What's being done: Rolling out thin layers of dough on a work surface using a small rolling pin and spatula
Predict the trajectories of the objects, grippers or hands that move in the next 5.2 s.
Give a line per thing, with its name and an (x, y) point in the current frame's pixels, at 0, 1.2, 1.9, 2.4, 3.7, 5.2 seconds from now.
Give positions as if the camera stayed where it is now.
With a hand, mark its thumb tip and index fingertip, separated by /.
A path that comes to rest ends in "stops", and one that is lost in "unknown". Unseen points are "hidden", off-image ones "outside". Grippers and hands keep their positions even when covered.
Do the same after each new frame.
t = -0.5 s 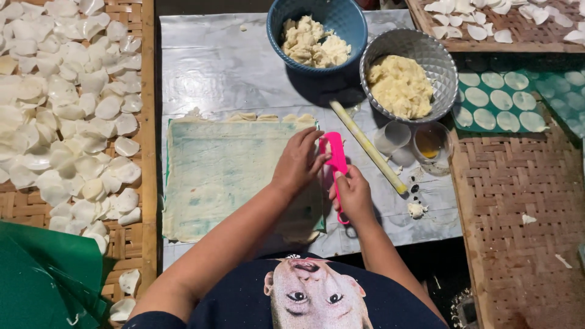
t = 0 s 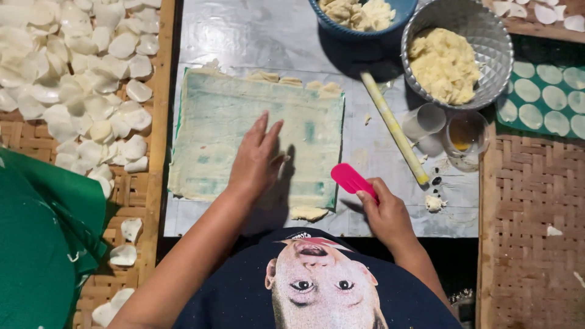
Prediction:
pink plastic spatula: (359, 186) (224, 179) (272, 189) (308, 197) (328, 214) (220, 197)
strip of dough trimmings: (309, 214) (309, 214) (309, 214) (309, 214) (306, 208) (203, 198)
small dough lump: (284, 158) (268, 182) stops
left hand: (285, 158)/(281, 122) (218, 226)/(224, 207) (222, 224)/(230, 207) (233, 220)/(242, 207) (214, 212)/(215, 199) (213, 209)/(193, 186)
right hand: (360, 195)/(362, 189) (228, 184)/(225, 177) (277, 194)/(274, 191) (312, 205)/(312, 203) (326, 215)/(337, 218) (217, 199)/(230, 200)

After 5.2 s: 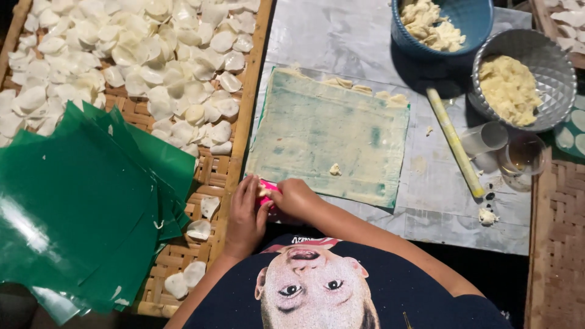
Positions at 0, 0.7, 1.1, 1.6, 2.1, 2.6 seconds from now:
pink plastic spatula: (273, 193) (314, 210) (340, 184) (410, 202) (432, 170) (327, 88)
strip of dough trimmings: (262, 191) (298, 195) (289, 178) (406, 81) hidden hidden
left hand: (272, 201)/(257, 178) (290, 197)/(290, 187) (278, 172)/(286, 166) (394, 77)/(398, 74) (374, 108)/(372, 85) (305, 122)/(289, 91)
right hand: (272, 194)/(281, 197) (321, 208)/(321, 218) (341, 196)/(333, 180) (402, 210)/(397, 207) (428, 178)/(430, 170) (324, 91)/(327, 87)

